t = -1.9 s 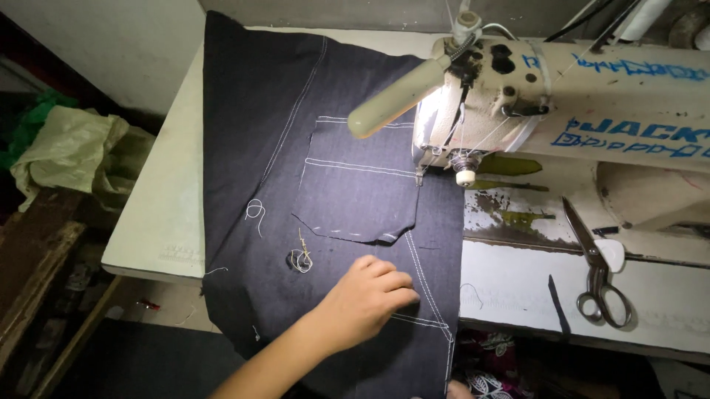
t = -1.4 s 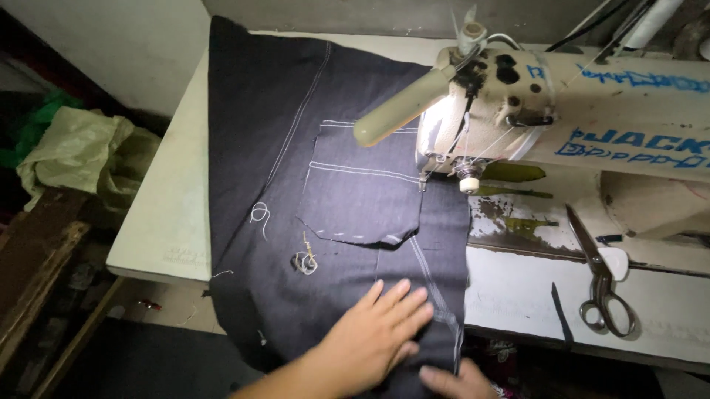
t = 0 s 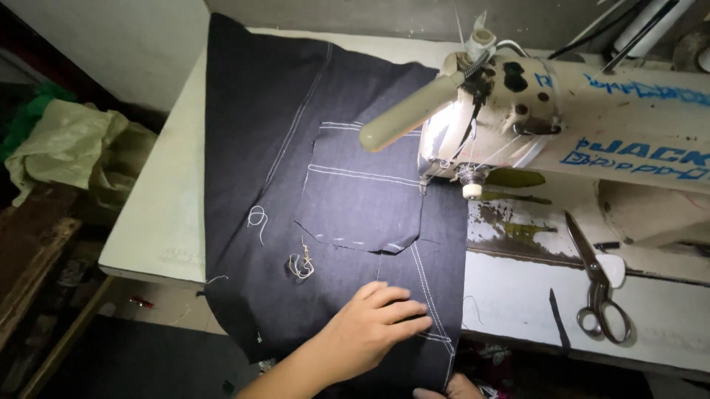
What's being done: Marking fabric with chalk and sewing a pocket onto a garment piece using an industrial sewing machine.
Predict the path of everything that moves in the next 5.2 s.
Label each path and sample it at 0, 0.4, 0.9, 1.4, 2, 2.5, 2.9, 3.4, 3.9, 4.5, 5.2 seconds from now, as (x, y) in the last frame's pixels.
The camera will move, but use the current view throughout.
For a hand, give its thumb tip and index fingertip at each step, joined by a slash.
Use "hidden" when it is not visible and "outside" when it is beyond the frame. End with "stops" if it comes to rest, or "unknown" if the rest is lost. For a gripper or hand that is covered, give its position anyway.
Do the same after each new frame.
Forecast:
left hand: (395, 326)/(427, 321) (414, 342)/(437, 316) (407, 255)/(401, 230) (372, 224)/(384, 214) (386, 236)/(398, 230) (399, 245)/(397, 229) (388, 243)/(388, 243) (399, 245)/(396, 234) (398, 236)/(394, 232) (391, 243)/(389, 233) (386, 234)/(391, 232)
right hand: (412, 391)/(406, 354) (440, 373)/(438, 353) (451, 249)/(433, 243) (428, 235)/(419, 207) (419, 236)/(413, 227) (417, 240)/(413, 228) (417, 233)/(414, 225) (416, 274)/(423, 260) (429, 237)/(418, 232) (413, 264)/(421, 248) (416, 270)/(414, 258)

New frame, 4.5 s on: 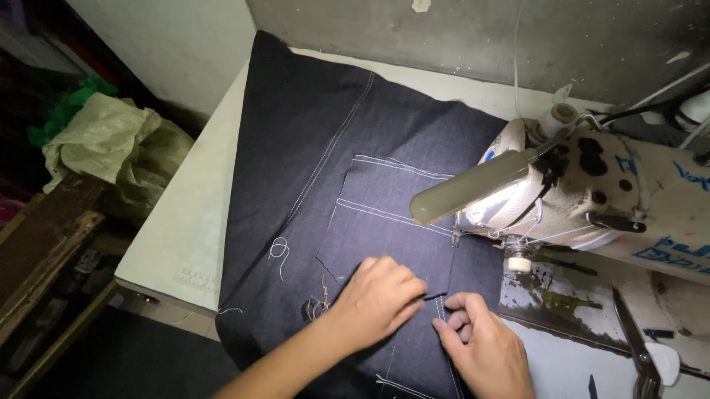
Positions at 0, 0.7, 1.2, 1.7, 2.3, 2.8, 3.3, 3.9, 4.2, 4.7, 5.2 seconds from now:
dark denim garment panel: (346, 248) (346, 247) (346, 246) (346, 249) (343, 252) (342, 254) (343, 249) (344, 247) (344, 247) (343, 260) (343, 266)
denim pocket piece with white stitching: (390, 228) (391, 228) (391, 227) (391, 230) (389, 233) (389, 235) (389, 230) (390, 229) (391, 228) (390, 245) (386, 253)
left hand: (419, 305)/(418, 294) (415, 296)/(421, 295) (415, 295)/(421, 294) (421, 309)/(440, 290) (423, 320)/(436, 293) (423, 322)/(441, 296) (418, 304)/(436, 294) (400, 295)/(433, 294) (422, 311)/(433, 298) (424, 323)/(432, 309) (421, 331)/(428, 314)
right hand: (438, 327)/(449, 310) (442, 334)/(440, 319) (445, 337)/(441, 318) (499, 337)/(483, 323) (456, 317)/(442, 294) (464, 315)/(443, 297) (478, 311)/(460, 286) (475, 346)/(469, 331) outside/(460, 384) outside outside

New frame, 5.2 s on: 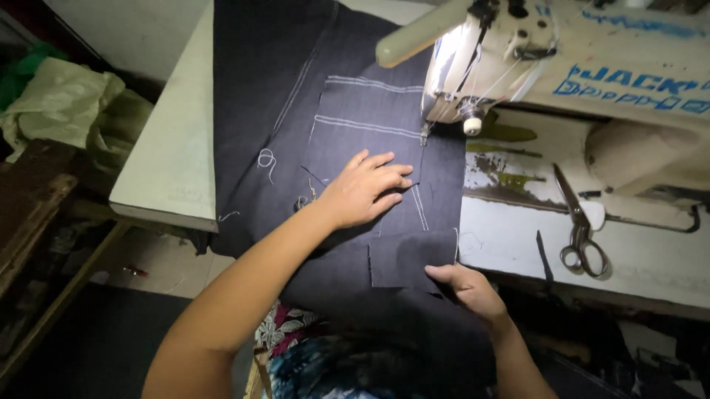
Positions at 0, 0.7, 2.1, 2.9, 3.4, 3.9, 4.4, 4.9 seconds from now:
left hand: (400, 198)/(405, 187) (400, 196)/(409, 185) (396, 174)/(401, 175) (410, 208)/(403, 183) (398, 203)/(417, 180) (390, 216)/(394, 212) (416, 251)/(422, 251) (412, 269)/(430, 233)
right hand: (436, 294)/(427, 272) (455, 297)/(451, 290) (415, 206)/(426, 193) (427, 307)/(445, 302) (439, 333)/(435, 299) (444, 318)/(441, 311) (439, 317)/(421, 302) (426, 336)/(419, 313)

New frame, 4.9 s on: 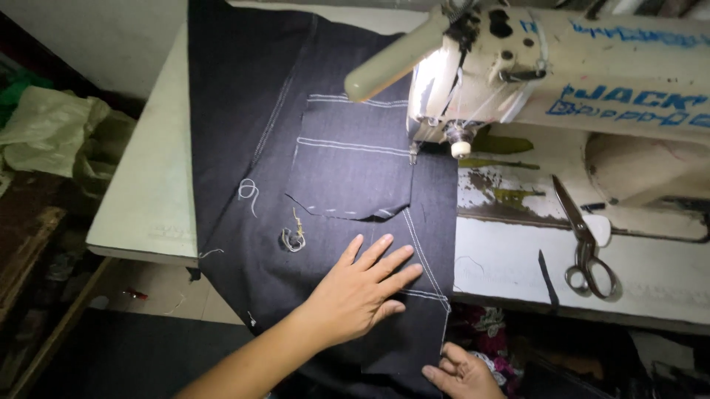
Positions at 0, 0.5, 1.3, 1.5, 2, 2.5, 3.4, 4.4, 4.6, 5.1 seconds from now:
dark denim garment panel: (313, 186) (306, 183) (308, 173) stops
denim pocket piece with white stitching: (352, 158) (345, 158) (346, 145) (345, 147) (343, 148) (345, 147) (345, 147) (343, 144) stops
left hand: (402, 308)/(420, 268) (370, 213)/(390, 201) (387, 203)/(387, 201) (386, 204)/(385, 201) (383, 203)/(383, 194) (393, 215)/(382, 206) (392, 216)/(380, 207) (383, 200)/(391, 198) stops
right hand: (424, 369)/(417, 343) (453, 316)/(464, 328) (428, 202)/(417, 206) (415, 196)/(411, 191) (400, 193)/(405, 191) (412, 204)/(403, 196) (407, 208)/(403, 200) (441, 203)/(415, 198) (428, 205)/(404, 195) (398, 235)/(407, 219)

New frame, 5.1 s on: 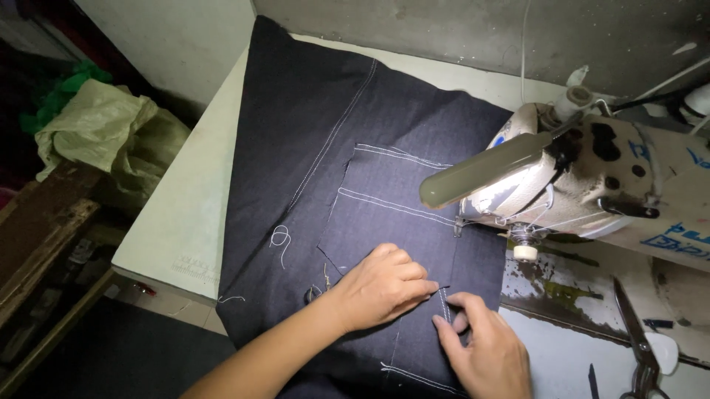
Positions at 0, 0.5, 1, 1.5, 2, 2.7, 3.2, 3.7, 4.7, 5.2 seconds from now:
dark denim garment panel: (347, 237) (346, 237) (345, 241) (325, 268) (326, 267) (324, 260) (325, 262) (325, 262) (323, 288) (327, 284)
denim pocket piece with white stitching: (393, 219) (392, 219) (391, 224) (371, 262) (375, 260) (374, 257) (373, 256) (373, 257) (376, 287) (380, 285)
left hand: (428, 293)/(435, 288) (429, 292)/(435, 289) (417, 302)/(425, 300) (420, 305)/(399, 308) (437, 210)/(434, 211) (441, 215)/(438, 195) (419, 204)/(437, 195) (436, 211)/(438, 193) (447, 298)/(450, 245) (456, 297)/(455, 243)
right hand: (438, 324)/(449, 305) (449, 312)/(449, 289) (427, 320)/(443, 287) (426, 343)/(425, 326) (430, 337)/(427, 331) (439, 327)/(426, 326) (429, 321)/(428, 325) (436, 326)/(423, 329) (428, 365)/(423, 369) (440, 363)/(420, 364)

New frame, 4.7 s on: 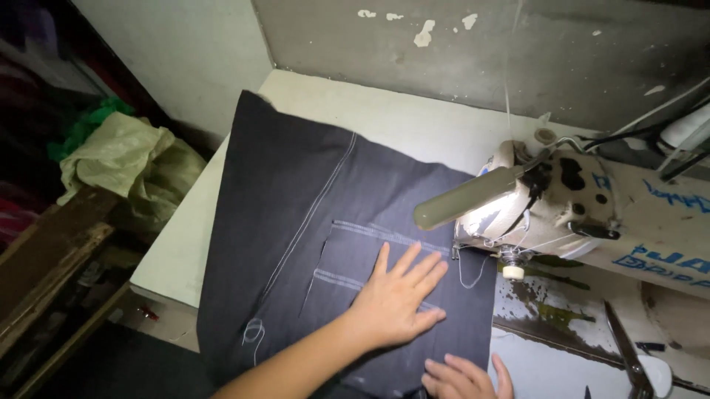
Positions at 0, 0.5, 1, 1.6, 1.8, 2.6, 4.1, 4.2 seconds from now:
dark denim garment panel: (327, 305) (331, 301) (336, 295) (344, 286) (343, 284) (355, 252) stops
denim pocket piece with white stitching: (376, 304) (381, 303) (383, 295) (387, 280) (390, 277) (398, 234) stops
left hand: (443, 314)/(445, 264) (451, 314)/(450, 263) (453, 303)/(445, 256) (402, 269)/(398, 276) (353, 264)/(360, 240) (371, 219)/(373, 212) (424, 298)/(442, 297) (413, 303)/(439, 298)
right hand: (426, 381)/(421, 385) (438, 379)/(418, 381) (442, 369)/(422, 379) (438, 356)/(441, 354) (437, 358)/(441, 354) (440, 308)/(444, 303) unknown

